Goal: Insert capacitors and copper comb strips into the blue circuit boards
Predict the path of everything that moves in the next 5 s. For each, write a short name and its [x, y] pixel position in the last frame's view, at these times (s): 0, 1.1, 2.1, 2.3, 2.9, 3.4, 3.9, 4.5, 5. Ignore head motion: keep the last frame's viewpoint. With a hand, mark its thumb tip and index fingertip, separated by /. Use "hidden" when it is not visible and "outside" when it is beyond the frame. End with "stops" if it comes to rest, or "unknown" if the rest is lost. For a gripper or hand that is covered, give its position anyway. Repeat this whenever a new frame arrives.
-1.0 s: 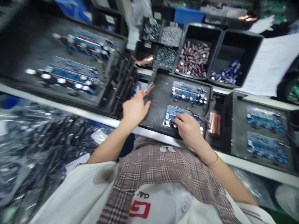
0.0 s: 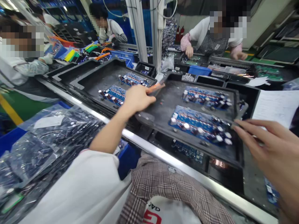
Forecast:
bunch of copper comb strips: [154, 89] [142, 95] [172, 118] [170, 116] [180, 117] [173, 117] [170, 122] stops
black tray with two circuit boards: [196, 113] [134, 87] stops
left hand: [153, 99]/[149, 97] [151, 111]/[152, 116] [171, 121]/[169, 123] [174, 119]/[171, 121] [183, 120]/[180, 122] [173, 120]/[172, 122] [169, 125]/[168, 124] stops
right hand: [242, 132]/[235, 122] [152, 112]/[148, 105] [186, 117]/[183, 118] [184, 118]/[182, 118] [188, 119]/[186, 113] [191, 123]/[185, 123] stops

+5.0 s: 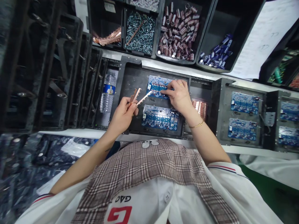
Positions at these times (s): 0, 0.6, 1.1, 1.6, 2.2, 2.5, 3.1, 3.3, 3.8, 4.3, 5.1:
bunch of copper comb strips: [137, 98] [138, 100] [140, 104] hidden hidden hidden hidden hidden hidden hidden hidden
handful of brown capacitors: hidden hidden hidden hidden [185, 47] [185, 29] [150, 125] [151, 143] [151, 113] [153, 110] [144, 109]
copper comb strip: hidden hidden [151, 105] [159, 114] [155, 115] [155, 114] [148, 112] stops
left hand: [137, 104]/[136, 104] [138, 105]/[141, 106] [141, 112]/[145, 116] [152, 19]/outside [186, 56]/[187, 52] [190, 20]/[194, 26] [159, 112]/[161, 119] [162, 137]/[164, 143] [156, 102]/[160, 104] [153, 100]/[158, 102] [144, 101]/[148, 101]
right hand: [165, 92]/[160, 93] [158, 115]/[152, 113] [154, 117]/[150, 114] [171, 118]/[166, 113] [158, 122]/[153, 121] [155, 123]/[155, 124] [172, 97]/[168, 94] [171, 95]/[167, 96] [168, 95]/[164, 95] [160, 93]/[157, 92] [149, 92]/[148, 93]

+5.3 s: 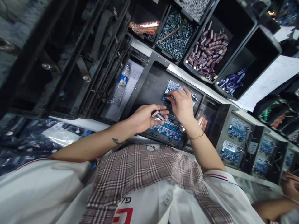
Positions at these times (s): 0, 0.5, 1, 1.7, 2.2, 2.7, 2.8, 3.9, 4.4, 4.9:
handful of brown capacitors: [158, 116] [150, 114] [151, 152] [141, 155] [141, 146] [139, 143] [139, 143] hidden hidden hidden
handful of blue capacitors: hidden hidden hidden hidden hidden hidden hidden hidden [243, 84] [233, 84]
left hand: [161, 109]/[167, 108] [157, 106]/[159, 106] [158, 139]/[160, 146] [151, 146]/[148, 151] [141, 142]/[144, 141] [140, 143]/[143, 141] [139, 143]/[141, 139] [137, 155]/[139, 158] [235, 85]/[240, 78] [232, 89]/[228, 84]
right hand: [169, 96]/[166, 97] [166, 100]/[161, 98] [166, 136]/[162, 131] [156, 142]/[153, 134] [154, 131]/[149, 128] [152, 132]/[147, 127] [151, 133]/[144, 128] [137, 129]/[138, 127] [241, 98]/[235, 91] [234, 94]/[230, 90]

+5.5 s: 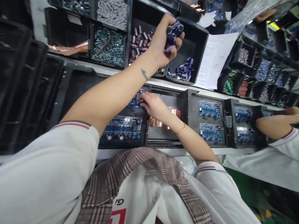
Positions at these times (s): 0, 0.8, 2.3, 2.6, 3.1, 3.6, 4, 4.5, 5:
handful of blue capacitors: [173, 36] [120, 121] [121, 124] [128, 125] [124, 128] [125, 130] [111, 145] [114, 155] [115, 167]
left hand: [178, 16]/[183, 30] [125, 109]/[125, 110] [125, 109]/[128, 113] [134, 112]/[138, 115] [130, 116]/[136, 114] [131, 116]/[134, 120] [122, 131]/[128, 129] [126, 136]/[125, 144] [127, 150]/[131, 154]
right hand: [145, 103]/[140, 102] [130, 105]/[127, 99] [134, 109]/[126, 107] [143, 104]/[140, 103] [142, 102]/[138, 101] [137, 115]/[135, 112] [146, 108]/[144, 105] [128, 140]/[122, 133] [137, 135]/[132, 130]

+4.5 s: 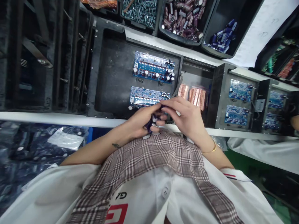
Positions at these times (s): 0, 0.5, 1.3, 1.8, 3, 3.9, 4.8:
handful of blue capacitors: [153, 121] [152, 133] [155, 137] [152, 133] [156, 131] [156, 134] [162, 130]
left hand: [163, 104]/[164, 111] [162, 119]/[166, 123] [164, 129]/[169, 127] [159, 124]/[166, 120] [166, 123]/[163, 126] [166, 117]/[172, 129] [168, 133]/[170, 129]
right hand: [168, 107]/[161, 101] [169, 107]/[162, 103] [168, 113]/[162, 110] [165, 115]/[162, 110] [171, 109]/[168, 107] [173, 118]/[170, 114] [169, 116]/[167, 115]

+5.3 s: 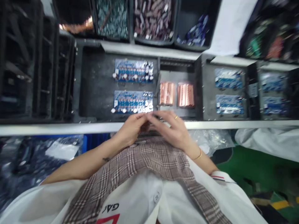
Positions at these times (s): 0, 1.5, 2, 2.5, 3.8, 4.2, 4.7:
black tray with two circuit boards: [117, 84] hidden [57, 77] stops
black tray with two circuit boards: [227, 90] hidden hidden hidden [136, 81] stops
handful of blue capacitors: hidden [199, 34] [200, 31] [201, 29] [147, 88] [150, 109] [146, 93]
single blue capacitor: hidden hidden hidden hidden [153, 74] [166, 72] [162, 79]
left hand: [154, 115]/[154, 120] [202, 42]/[201, 36] [195, 43]/[199, 36] [204, 43]/[203, 32] [149, 69]/[164, 80] [156, 101]/[163, 102] [153, 85]/[156, 81]

